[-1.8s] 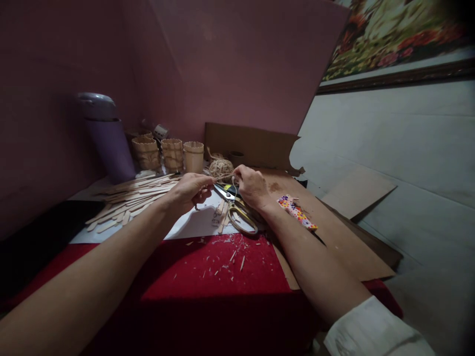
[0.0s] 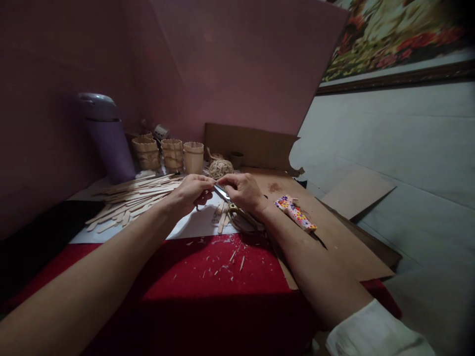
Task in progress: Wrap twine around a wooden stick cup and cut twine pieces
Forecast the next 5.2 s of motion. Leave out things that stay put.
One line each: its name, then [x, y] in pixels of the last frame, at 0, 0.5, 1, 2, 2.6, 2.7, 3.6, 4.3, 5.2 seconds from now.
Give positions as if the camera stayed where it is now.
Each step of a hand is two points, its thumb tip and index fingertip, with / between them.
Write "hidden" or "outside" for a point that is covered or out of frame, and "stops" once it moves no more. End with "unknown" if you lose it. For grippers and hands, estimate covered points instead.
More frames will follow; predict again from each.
left hand: [218, 187]/[215, 187] [219, 183]/[215, 185] [214, 183]/[212, 182] [214, 187]/[213, 186] [215, 191]/[216, 186] [214, 185]/[216, 185] [204, 177]/[208, 178] [204, 174]/[204, 175] [201, 176]/[201, 181]
right hand: [227, 186]/[216, 185] [226, 186]/[215, 183] [220, 186]/[221, 191] [216, 191]/[219, 187] [214, 189]/[216, 192] [218, 186]/[220, 190] [233, 181]/[237, 184] [230, 179]/[233, 183] [228, 182]/[232, 186]

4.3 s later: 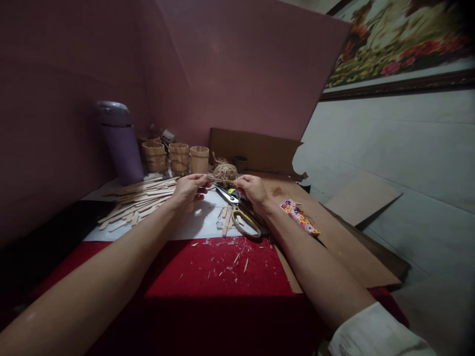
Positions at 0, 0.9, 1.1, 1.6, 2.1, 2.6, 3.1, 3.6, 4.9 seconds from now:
left hand: [210, 177]/[210, 178] [207, 179]/[207, 184] [212, 178]/[213, 178] [222, 193]/[225, 193] [219, 194]/[223, 194] [225, 189]/[222, 193] [227, 190]/[221, 194] [227, 193]/[222, 196] [221, 187]/[218, 188]
right hand: [235, 183]/[238, 186] [233, 186]/[237, 189] [227, 188]/[228, 192] [224, 192]/[224, 196] [223, 189]/[225, 195] [226, 183]/[228, 194] [227, 184]/[227, 190] [226, 185]/[224, 190] [227, 190]/[223, 192]

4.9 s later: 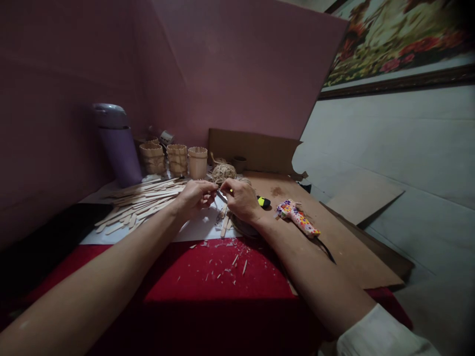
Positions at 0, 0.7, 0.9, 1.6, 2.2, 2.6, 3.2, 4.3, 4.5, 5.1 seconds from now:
left hand: [219, 188]/[216, 189] [221, 187]/[217, 190] [220, 188]/[219, 191] [221, 192]/[219, 193] [219, 192]/[220, 192] [220, 190]/[218, 191] [220, 189]/[217, 192] [225, 195]/[221, 199] stops

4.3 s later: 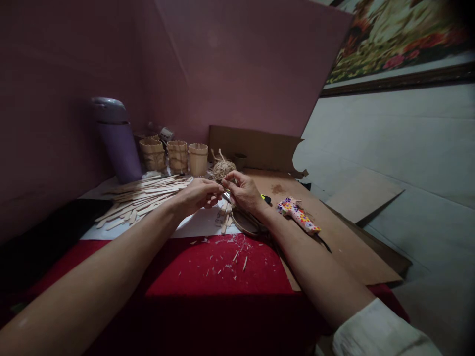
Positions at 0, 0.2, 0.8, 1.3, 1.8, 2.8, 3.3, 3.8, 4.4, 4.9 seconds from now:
left hand: [226, 191]/[222, 195] [226, 191]/[222, 195] [226, 192]/[221, 195] [221, 188]/[217, 191] [219, 185]/[220, 186] [216, 180]/[213, 183] [218, 179]/[213, 182] [218, 181]/[213, 182] [216, 186]/[213, 187] [224, 188]/[221, 191]

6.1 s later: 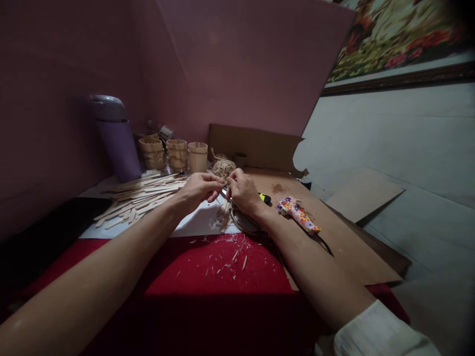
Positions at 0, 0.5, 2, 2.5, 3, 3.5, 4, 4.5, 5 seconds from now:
short piece of jute twine: [226, 183] [225, 184] [223, 181] [223, 183] [224, 183] [226, 179] [226, 173] [223, 175] [225, 181]
left hand: [226, 188]/[224, 186] [226, 187]/[222, 188] [224, 184]/[221, 185] [225, 185]/[223, 188] [226, 185]/[224, 191] [228, 184]/[224, 183] [225, 175]/[226, 175] [223, 176]/[222, 183] [227, 179]/[226, 187]
right hand: [228, 179]/[227, 182] [229, 177]/[227, 175] [222, 181]/[223, 186] [222, 179]/[227, 184] [225, 180]/[228, 184] [229, 171]/[229, 177] [232, 165]/[231, 173] [226, 166]/[227, 175] [228, 174]/[228, 183]

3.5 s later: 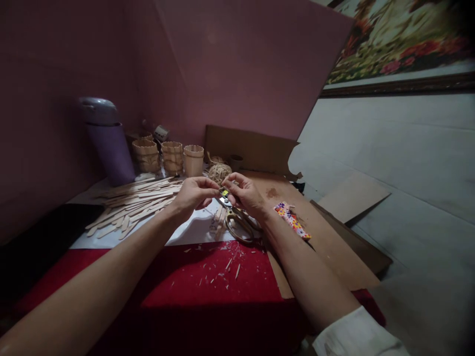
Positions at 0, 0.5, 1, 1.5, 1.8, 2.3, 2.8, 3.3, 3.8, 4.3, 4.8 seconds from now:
left hand: [224, 193]/[220, 191] [221, 185]/[222, 184] [219, 186]/[218, 192] [223, 189]/[221, 196] [223, 189]/[217, 198] [221, 186]/[218, 196] [227, 193]/[217, 201] [223, 195]/[210, 201] [219, 189]/[214, 193] [217, 184]/[213, 191] [217, 185]/[213, 191]
right hand: [225, 180]/[225, 185] [228, 175]/[227, 182] [223, 176]/[223, 184] [224, 183]/[224, 191] [224, 186]/[223, 194] [223, 193]/[221, 197] [222, 190]/[221, 196] [224, 187]/[222, 192] [221, 193]/[221, 197] [233, 187]/[230, 186] [219, 197]/[217, 202]

